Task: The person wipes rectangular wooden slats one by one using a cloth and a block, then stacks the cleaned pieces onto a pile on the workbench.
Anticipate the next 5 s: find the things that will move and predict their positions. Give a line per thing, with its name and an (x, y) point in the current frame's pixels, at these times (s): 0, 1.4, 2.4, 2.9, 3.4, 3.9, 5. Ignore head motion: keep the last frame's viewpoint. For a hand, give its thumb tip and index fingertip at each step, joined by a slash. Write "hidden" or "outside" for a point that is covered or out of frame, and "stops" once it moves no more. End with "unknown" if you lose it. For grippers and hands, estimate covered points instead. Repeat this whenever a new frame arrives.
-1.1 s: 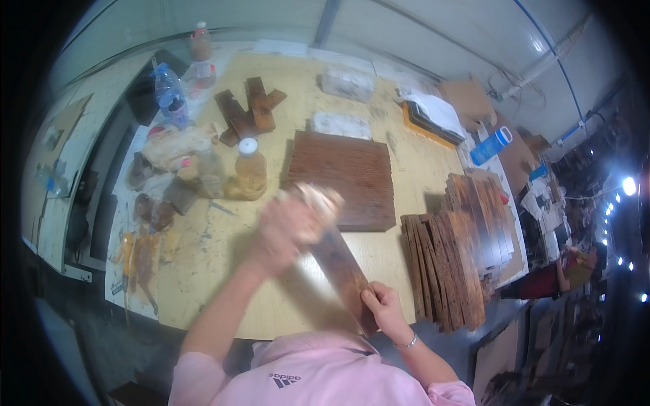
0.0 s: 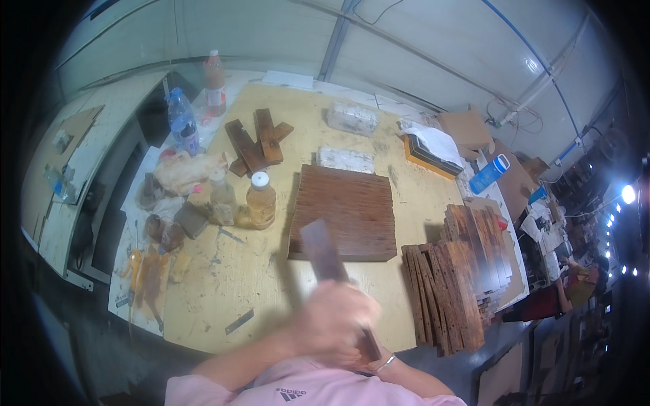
dark brown wooden slat: (336, 281) (325, 305) (324, 308) (332, 297) (336, 262) (362, 258) (468, 289)
stained white cloth: (361, 302) (262, 299) (262, 299) (262, 299) (262, 299) (262, 299) (278, 288)
yellow block: (182, 264) (173, 263) (255, 276) (279, 264) (325, 287) (213, 282) (181, 276)
left hand: (349, 319)/(357, 308) (196, 272)/(191, 267) (250, 292)/(259, 271) (274, 284)/(273, 261) (317, 307)/(320, 290) (209, 295)/(205, 281) (274, 301)/(279, 283)
right hand: (347, 322)/(335, 342) (344, 319)/(352, 325) (348, 319)/(364, 324) (352, 310)/(361, 322) (349, 279)/(342, 285) (360, 274)/(360, 273) (376, 276)/(382, 258)

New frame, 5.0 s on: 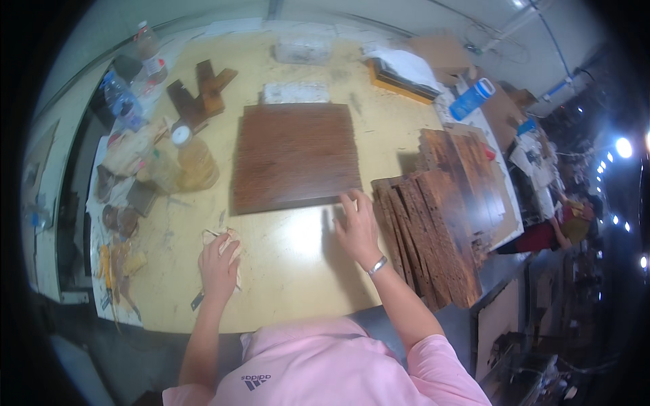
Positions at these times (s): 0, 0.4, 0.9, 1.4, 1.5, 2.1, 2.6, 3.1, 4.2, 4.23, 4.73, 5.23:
dark brown wooden slat: (297, 205) (292, 209) (280, 229) (279, 228) (278, 224) (289, 264) (298, 279) (335, 267) (302, 274) (303, 274) (303, 282) (301, 216)
stained white cloth: (221, 254) (240, 273) (223, 284) (223, 284) (223, 284) (223, 284) (223, 284) (223, 284) (234, 274) (234, 270) (230, 242) (312, 277)
yellow block: (135, 262) (135, 262) (165, 256) (208, 247) (270, 280) (220, 216) (229, 237) (264, 224) (141, 259) stops
left hand: (235, 264)/(235, 244) (242, 287)/(245, 272) (145, 265)/(139, 247) (211, 265)/(203, 244) (264, 291)/(263, 271) (217, 221)/(214, 197) (223, 231)/(225, 207) (259, 229)/(255, 197) (235, 270)/(235, 258) (240, 271)/(242, 261) (223, 217)/(223, 208) (310, 294)/(325, 284)
right hand: (341, 221)/(344, 198) (329, 214)/(334, 198) (316, 249)/(316, 248) (298, 249)/(289, 240) (296, 247)/(287, 235) (325, 287)/(315, 273) (339, 292)/(330, 282) (342, 275)/(333, 296) (342, 282)/(353, 284) (342, 282)/(354, 284) (342, 290)/(355, 293) (328, 237)/(322, 244)

